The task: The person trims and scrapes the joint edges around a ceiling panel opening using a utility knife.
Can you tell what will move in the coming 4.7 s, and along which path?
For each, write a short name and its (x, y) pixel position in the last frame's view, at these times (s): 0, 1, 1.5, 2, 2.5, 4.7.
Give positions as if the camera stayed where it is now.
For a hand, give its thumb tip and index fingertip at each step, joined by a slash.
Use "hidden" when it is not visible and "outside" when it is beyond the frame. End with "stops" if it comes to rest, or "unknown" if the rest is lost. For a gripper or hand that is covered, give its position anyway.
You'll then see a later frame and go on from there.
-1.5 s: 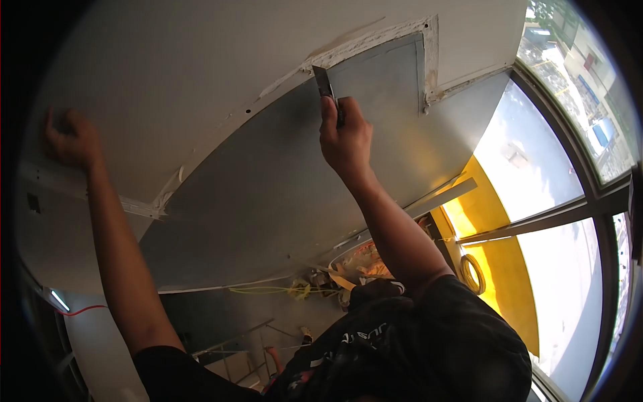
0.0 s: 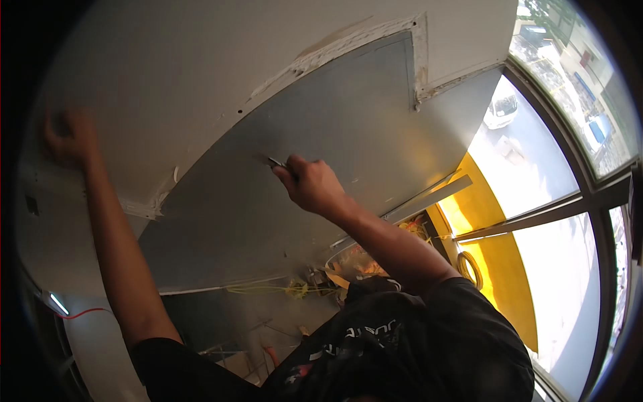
metal utility knife: (281, 167) (317, 90) (311, 89) (309, 99) (300, 100) (318, 93)
right hand: (289, 149)/(305, 156) (314, 96)/(323, 107) (309, 96)/(320, 105) (306, 106)/(320, 118) (298, 105)/(310, 116) (310, 98)/(317, 101)

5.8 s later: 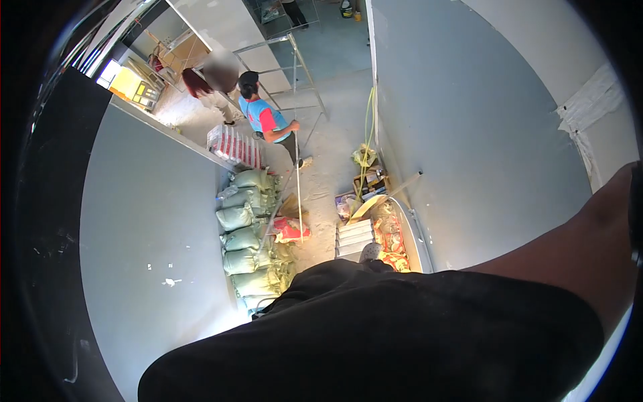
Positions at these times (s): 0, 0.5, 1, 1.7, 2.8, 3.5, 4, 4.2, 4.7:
metal utility knife: hidden hidden (566, 346) (573, 346) (573, 342) (580, 328) (571, 341) (581, 324) (576, 287)

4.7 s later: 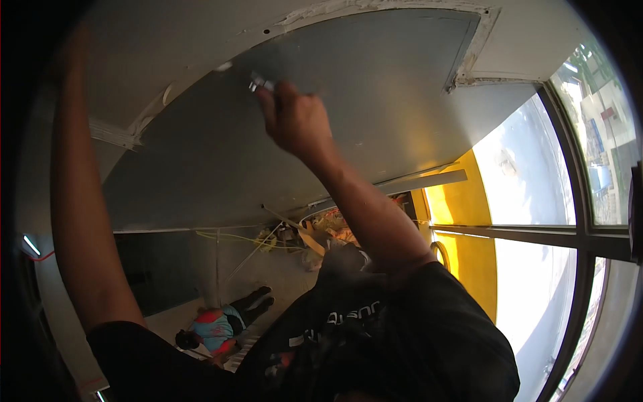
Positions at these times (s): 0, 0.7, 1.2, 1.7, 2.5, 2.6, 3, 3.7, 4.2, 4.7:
metal utility knife: (261, 84) (338, 41) (325, 62) (367, 31) (372, 39) (373, 34) (343, 47) (384, 35) (355, 68) (371, 41)
right hand: (265, 94)/(281, 100) (330, 53)/(335, 71) (320, 75)/(323, 93) (363, 44)/(366, 65) (368, 50)/(372, 70) (367, 46)/(371, 65) (332, 59)/(337, 78) (377, 45)/(378, 62) (353, 76)/(356, 97) (365, 50)/(364, 71)

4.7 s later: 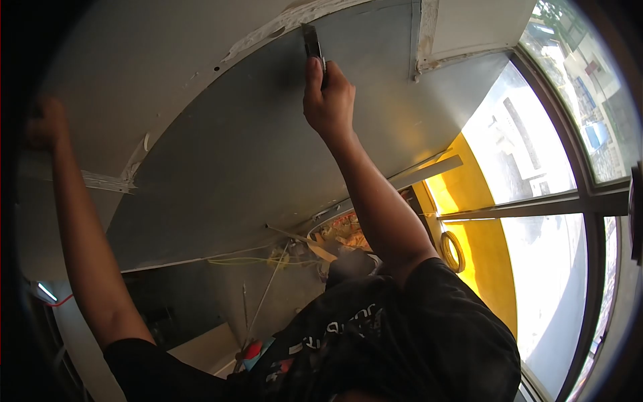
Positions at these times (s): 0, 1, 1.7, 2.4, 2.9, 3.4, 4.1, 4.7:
metal utility knife: (315, 51) (301, 53) (304, 90) (314, 56) (290, 55) (260, 95) (277, 67) (276, 90)
right hand: (310, 62)/(317, 82) (296, 65)/(308, 84) (305, 98)/(318, 113) (309, 66)/(319, 83) (290, 66)/(307, 82) (275, 88)/(289, 100) (272, 83)/(288, 97) (270, 105)/(282, 122)

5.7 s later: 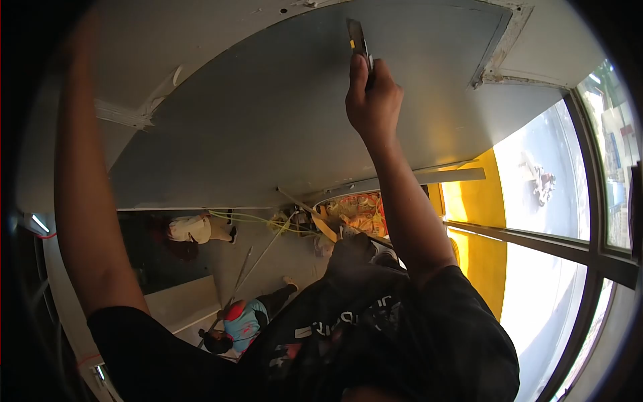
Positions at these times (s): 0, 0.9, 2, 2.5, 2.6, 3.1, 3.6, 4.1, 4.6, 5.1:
metal utility knife: (360, 47) (368, 38) (355, 29) (352, 28) (350, 29) (331, 39) (354, 27) (342, 26) (319, 34) (342, 41)
right hand: (349, 60)/(360, 79) (357, 50)/(363, 68) (353, 40)/(365, 61) (346, 36)/(359, 58) (346, 36)/(360, 57) (313, 59)/(325, 69) (352, 37)/(363, 57) (338, 36)/(356, 53) (305, 44)/(319, 63) (334, 53)/(345, 72)

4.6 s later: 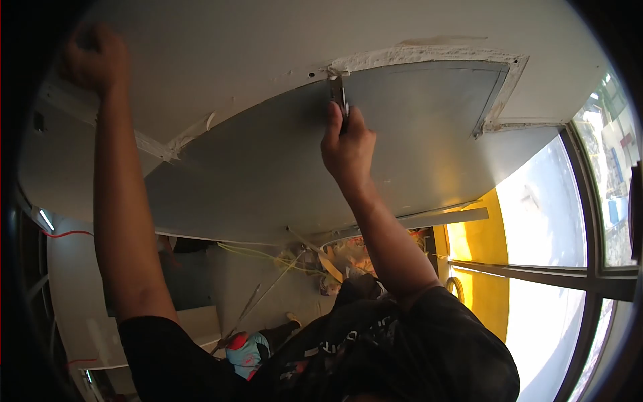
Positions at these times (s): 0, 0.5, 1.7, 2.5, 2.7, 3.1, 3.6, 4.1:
metal utility knife: (340, 97) (359, 106) (350, 99) (337, 137) (349, 104) (336, 99) (346, 130) (340, 99)
right hand: (328, 107)/(338, 125) (352, 118)/(361, 135) (348, 110)/(359, 127) (324, 147)/(334, 159) (344, 116)/(354, 131) (326, 110)/(336, 124) (337, 139)/(349, 152) (331, 110)/(344, 125)

